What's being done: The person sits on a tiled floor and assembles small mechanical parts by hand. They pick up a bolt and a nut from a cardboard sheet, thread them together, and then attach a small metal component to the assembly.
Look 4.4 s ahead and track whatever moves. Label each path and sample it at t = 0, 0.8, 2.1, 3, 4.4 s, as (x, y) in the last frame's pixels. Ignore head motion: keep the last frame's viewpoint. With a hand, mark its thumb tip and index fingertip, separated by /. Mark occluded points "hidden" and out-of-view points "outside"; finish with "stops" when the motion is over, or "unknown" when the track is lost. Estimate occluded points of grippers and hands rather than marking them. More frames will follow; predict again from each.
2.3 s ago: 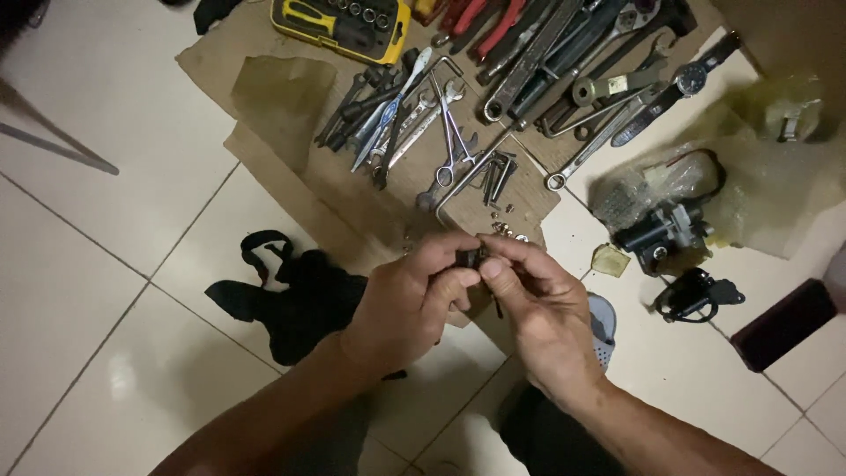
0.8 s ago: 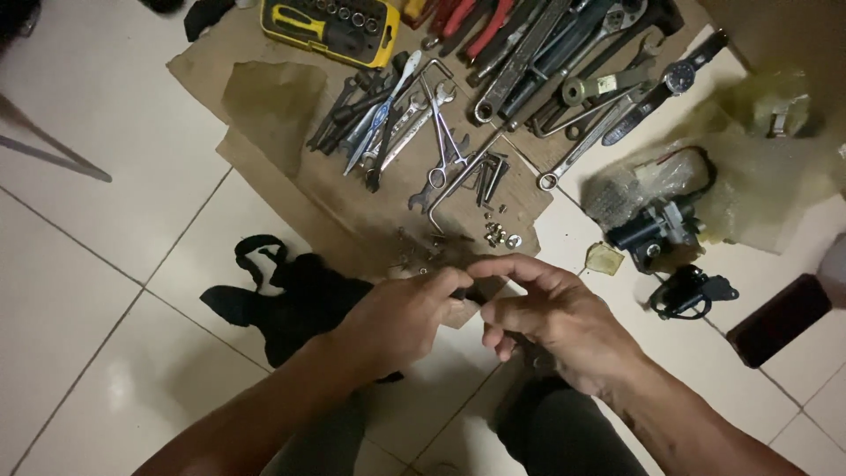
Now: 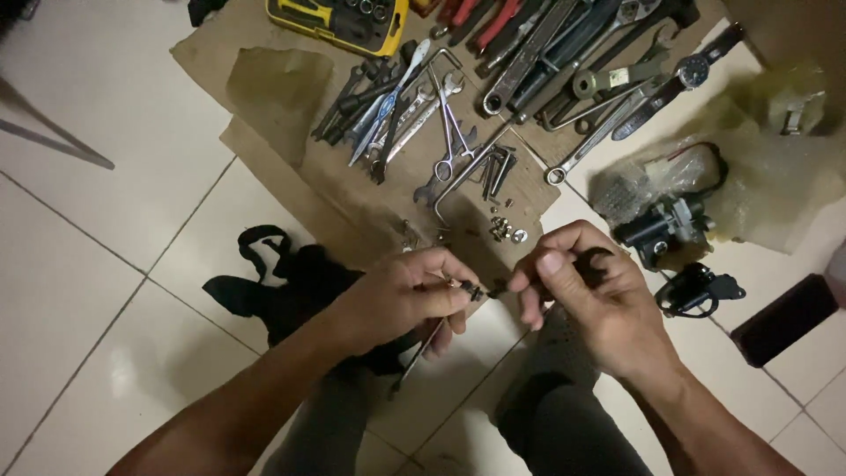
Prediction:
dark open-end wrench: (549, 274) (523, 261) (466, 270) (496, 285) (458, 287)
slim combination wrench: (423, 346) (426, 347) (436, 294) (420, 323) hidden
short dark bolt: (481, 291) (471, 287) (455, 219) (456, 257) (454, 249)
left hand: (468, 297)/(471, 295) (471, 296)/(470, 291) (454, 237)/(459, 212) (454, 264)/(470, 253) (447, 254)/(464, 247)
right hand: (540, 260)/(526, 270) (514, 248)/(504, 249) (462, 308)/(472, 247) (527, 323)/(506, 295) (437, 361)/(416, 314)

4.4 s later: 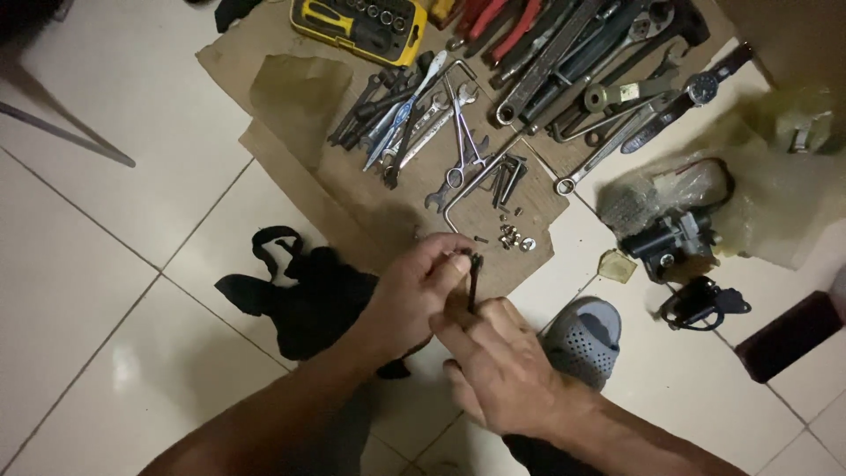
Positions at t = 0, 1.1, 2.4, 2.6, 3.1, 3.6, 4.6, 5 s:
dark open-end wrench: (472, 294) (477, 274) (516, 318) (514, 309) (509, 310) (485, 330) (495, 325) (497, 325)
slim combination wrench: hidden (439, 266) hidden hidden hidden (425, 364) stops
short dark bolt: (468, 257) hidden (477, 287) (476, 293) (472, 302) (466, 317) (464, 312) (469, 317)
left hand: (462, 261)/(478, 255) (450, 269)/(456, 257) (469, 291)/(482, 275) (464, 298)/(475, 281) (468, 305)/(477, 289) (458, 311)/(460, 330) (454, 316)/(463, 304) (465, 322)/(469, 311)
right hand: (450, 366)/(431, 319) (508, 284)/(468, 273) (495, 287)/(488, 308) (491, 287)/(485, 307) (487, 300)/(479, 326) (497, 340)/(486, 320) (470, 313)/(475, 338) (481, 317)/(483, 336)

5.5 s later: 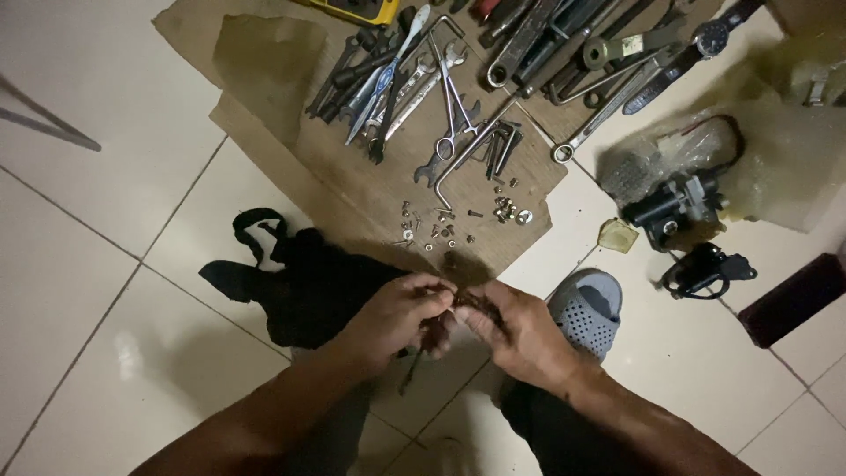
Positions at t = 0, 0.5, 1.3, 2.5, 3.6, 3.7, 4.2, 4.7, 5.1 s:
dark open-end wrench: (486, 311) (500, 305) (506, 297) (513, 288) (524, 285) (522, 284) (522, 286) (525, 270) (554, 232)
slim combination wrench: (416, 354) (421, 347) (440, 289) (439, 279) (438, 280) (435, 280) (436, 281) (425, 273) (418, 271)
short dark bolt: (456, 297) (463, 291) (467, 283) (469, 274) (474, 282) (472, 285) (474, 286) (460, 271) (456, 271)
left hand: (449, 296)/(456, 299) (456, 296)/(462, 283) (457, 285)/(463, 270) (460, 275)/(464, 259) (472, 283)/(467, 279) (472, 282)/(464, 283) (468, 288)/(469, 278) (455, 281)/(453, 281) (447, 274)/(449, 259)
right hand: (463, 315)/(466, 300) (470, 299)/(470, 307) (472, 291)/(478, 301) (462, 284)/(471, 279) (464, 288)/(475, 280) (467, 294)/(478, 285) (467, 297)/(478, 285) (511, 255)/(515, 257) (522, 230)/(527, 220)

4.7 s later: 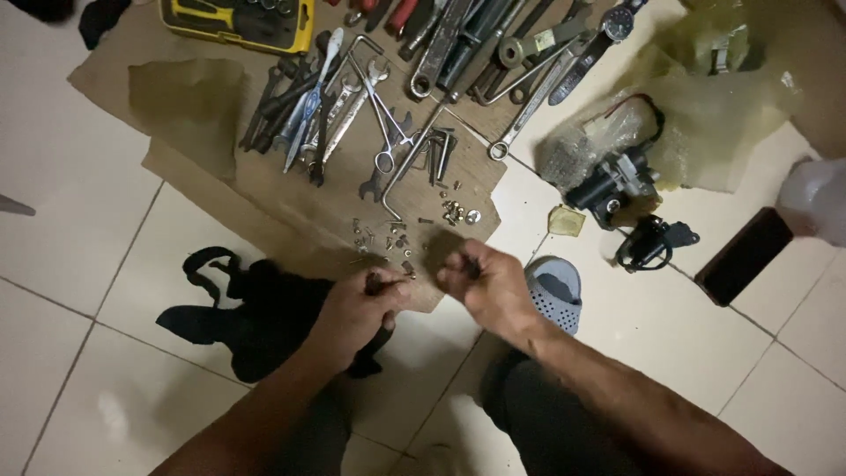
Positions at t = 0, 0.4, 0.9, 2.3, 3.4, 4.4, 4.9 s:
dark open-end wrench: (471, 268) (492, 228) (485, 251) (455, 300) (461, 288) (452, 296) (454, 288)
slim combination wrench: (374, 287) (368, 285) (365, 292) (371, 341) (375, 303) stops
short dark bolt: (408, 279) (405, 280) (404, 273) (416, 302) (419, 296) stops
left hand: (404, 290)/(405, 290) (395, 285)/(399, 269) (404, 277)/(403, 268) (416, 296)/(413, 296) (415, 305)/(413, 290) (419, 300)/(420, 287) (415, 298)/(413, 288)
right hand: (455, 256)/(460, 257) (462, 231)/(466, 220) (447, 247)/(452, 234) (414, 307)/(425, 308) (421, 297)/(434, 307) (425, 284)/(426, 312) (412, 303)/(425, 301)

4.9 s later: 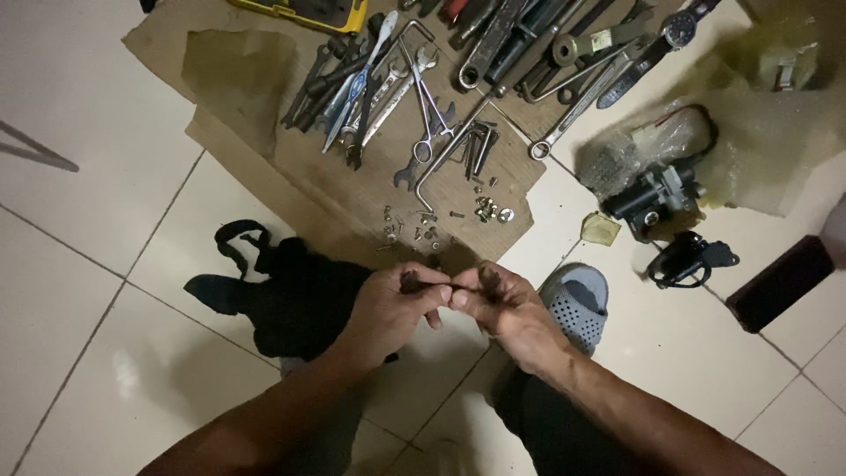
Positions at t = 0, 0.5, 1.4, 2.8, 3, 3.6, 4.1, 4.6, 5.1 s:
dark open-end wrench: (489, 284) (480, 292) (497, 286) (513, 251) (516, 233) (509, 209) (440, 252) (436, 251) (495, 248)
slim combination wrench: (410, 287) (411, 302) (418, 285) (403, 284) (401, 277) (387, 256) (368, 254) (366, 251) (363, 240)
short dark bolt: (452, 287) (448, 296) (454, 294) (495, 245) (493, 227) (484, 199) (492, 180) stops
left hand: (447, 291)/(444, 281) (435, 303)/(437, 291) (451, 298)/(454, 287) (433, 294)/(429, 289) (416, 286)/(426, 271) (368, 274)/(400, 267) (394, 254)/(382, 238) (391, 249)/(381, 246) (384, 243)/(393, 232)
right hand: (445, 296)/(458, 295) (450, 293)/(451, 306) (454, 304)/(465, 299) (495, 276)/(491, 254) (490, 245)/(494, 240) (497, 201)/(495, 199) (433, 246)/(424, 228) (431, 246)/(431, 238) (478, 247)/(479, 241)

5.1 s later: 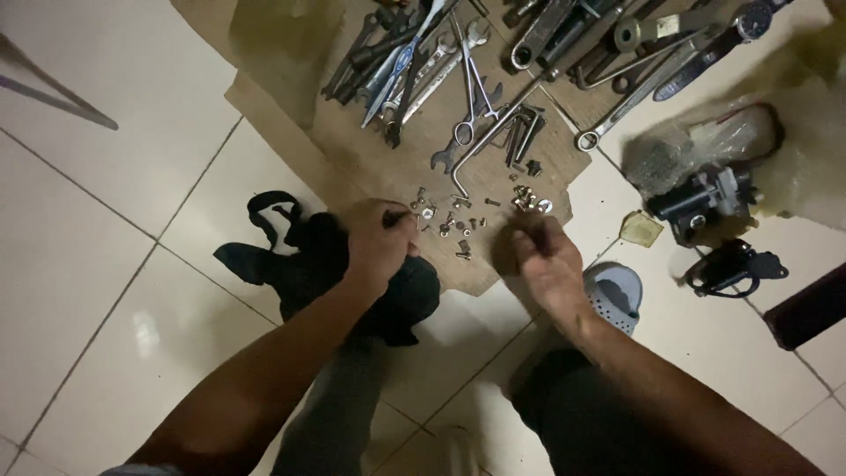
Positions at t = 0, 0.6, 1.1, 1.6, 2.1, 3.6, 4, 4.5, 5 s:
dark open-end wrench: (537, 238) (434, 279) (404, 231) (377, 187) stops
slim combination wrench: (393, 219) (416, 239) (393, 128) (405, 102) stops
small shiny metal fastener: hidden hidden hidden hidden (565, 255) (562, 256) (546, 269) (536, 273) (556, 271)
left hand: (414, 224)/(423, 214) (441, 231)/(444, 227) (382, 161)/(388, 137) (412, 217)/(408, 193) (419, 198)/(419, 187) (554, 232)/(553, 240) (557, 269)/(539, 262) (431, 243)/(420, 220) (471, 235)/(468, 223)
right hand: (515, 236)/(517, 230) (453, 282)/(447, 265) (416, 221)/(423, 204) (431, 211)/(429, 205) (572, 267)/(563, 242) (561, 265)/(571, 241) (536, 289)/(546, 280) (542, 280)/(545, 270) (565, 262)/(546, 256)

